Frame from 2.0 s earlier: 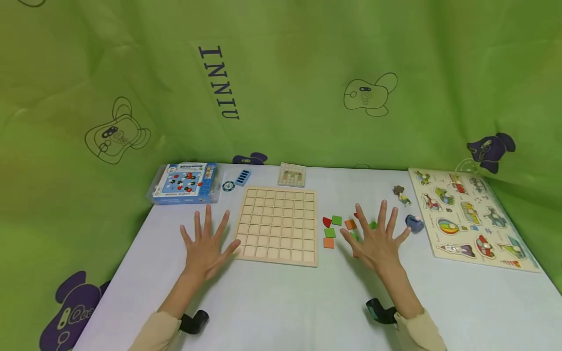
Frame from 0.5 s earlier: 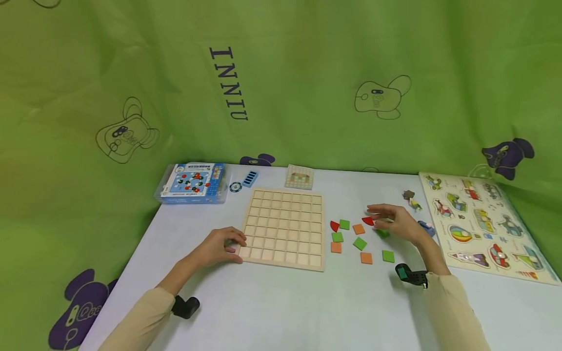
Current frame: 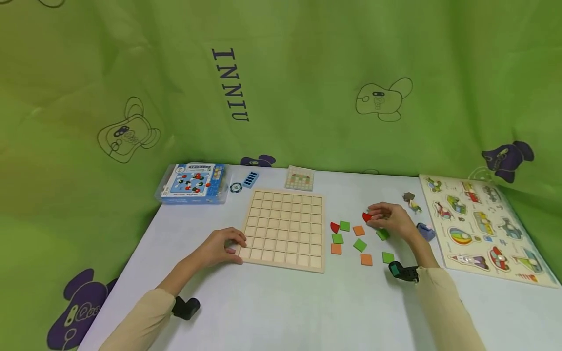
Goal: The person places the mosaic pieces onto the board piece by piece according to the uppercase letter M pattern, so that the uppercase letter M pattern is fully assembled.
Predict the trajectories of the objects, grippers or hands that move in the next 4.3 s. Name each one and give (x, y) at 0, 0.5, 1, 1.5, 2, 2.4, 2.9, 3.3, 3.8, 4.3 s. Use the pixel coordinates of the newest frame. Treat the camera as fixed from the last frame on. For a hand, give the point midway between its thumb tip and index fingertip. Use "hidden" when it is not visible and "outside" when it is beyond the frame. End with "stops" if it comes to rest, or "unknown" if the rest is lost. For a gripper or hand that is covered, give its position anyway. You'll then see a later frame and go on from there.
red quarter-circle tile: (366, 217) (362, 217) (365, 214) (347, 211) (315, 208) (286, 210) (268, 215) stops
right hand: (370, 218) (366, 215) (370, 213) (353, 210) (319, 207) (289, 209) (270, 213) (268, 213) (266, 213) (262, 212)

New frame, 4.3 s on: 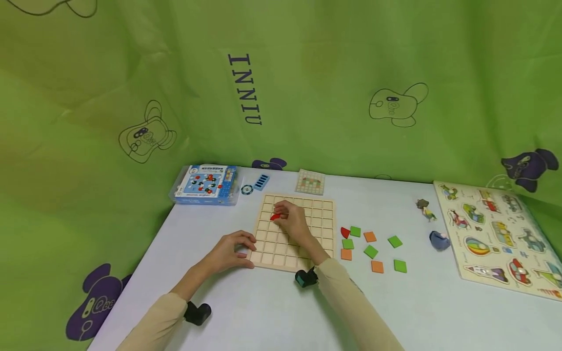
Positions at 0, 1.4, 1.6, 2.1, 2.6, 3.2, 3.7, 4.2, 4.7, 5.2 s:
green square tile: (400, 266) (400, 266) (400, 265) (398, 255) (373, 239) (335, 224) (305, 220) (290, 217) stops
right hand: (272, 214) (406, 266) (408, 266) (408, 258) (381, 240) (341, 225) (309, 218) (292, 215) (289, 216) (297, 214)

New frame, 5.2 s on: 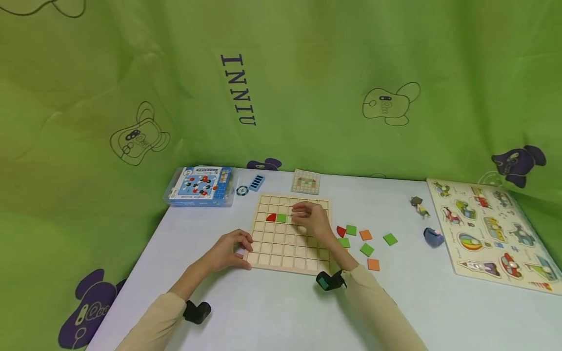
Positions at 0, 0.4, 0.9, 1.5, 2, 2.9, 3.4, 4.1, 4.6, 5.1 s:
orange square tile: (373, 264) (373, 264) (373, 264) (374, 262) (370, 242) (331, 224) (307, 221) (295, 219) stops
right hand: (293, 214) (349, 230) (383, 262) (381, 262) (378, 242) (337, 224) (311, 219) (298, 218) (299, 217) (354, 235)

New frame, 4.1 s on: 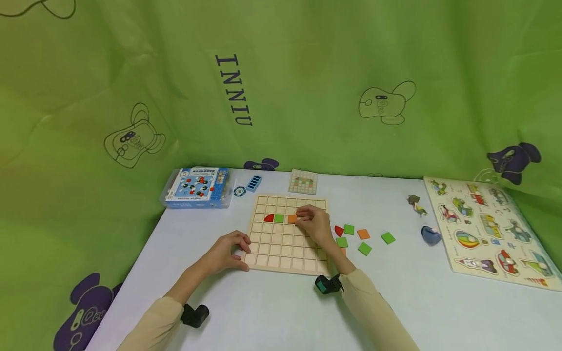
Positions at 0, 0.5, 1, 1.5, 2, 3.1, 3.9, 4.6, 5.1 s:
green square tile: (388, 238) (388, 238) (388, 238) (388, 238) (391, 237) (357, 227) (316, 223) (300, 220) (300, 220)
right hand: (295, 218) (296, 217) (351, 234) (395, 242) (398, 239) (364, 228) (320, 223) (305, 218) (339, 226)

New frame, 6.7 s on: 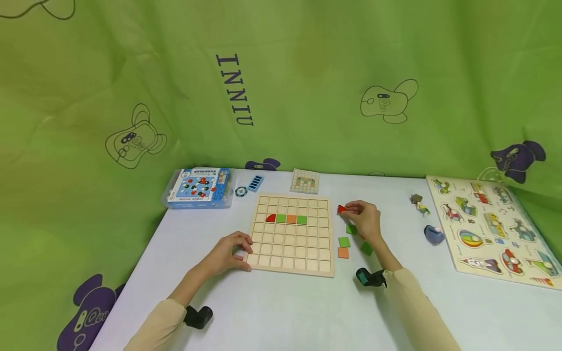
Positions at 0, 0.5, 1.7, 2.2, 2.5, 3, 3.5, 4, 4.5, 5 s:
red quarter-circle tile: (342, 210) (330, 213) (312, 221) stops
green square tile: (366, 249) (366, 249) (366, 249) (366, 249) (366, 249) (369, 244) (368, 241) (349, 236) (306, 231) (279, 228)
right hand: (345, 211) (334, 215) (331, 224) (378, 244) (373, 251) (376, 248) (376, 244) (355, 239) (311, 232) (281, 229)

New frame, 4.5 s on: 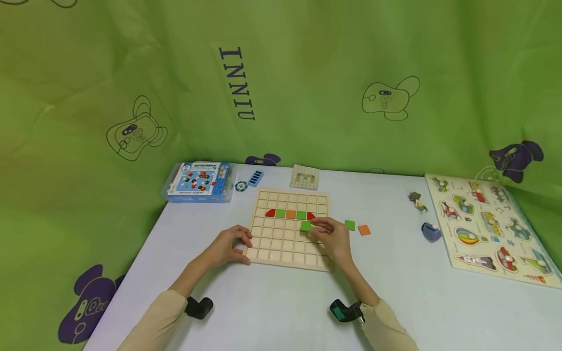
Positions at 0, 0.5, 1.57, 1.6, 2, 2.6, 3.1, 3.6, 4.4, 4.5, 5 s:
green square tile: (306, 226) (278, 223) (268, 222) stops
orange square tile: (364, 230) (364, 230) (364, 230) (364, 230) (364, 230) (360, 223) (326, 223) (286, 229) (267, 232) stops
right hand: (310, 228) (280, 224) (285, 223) (288, 223) (361, 226) (365, 222) (329, 222) (289, 230) (269, 231) (269, 232) (324, 229)

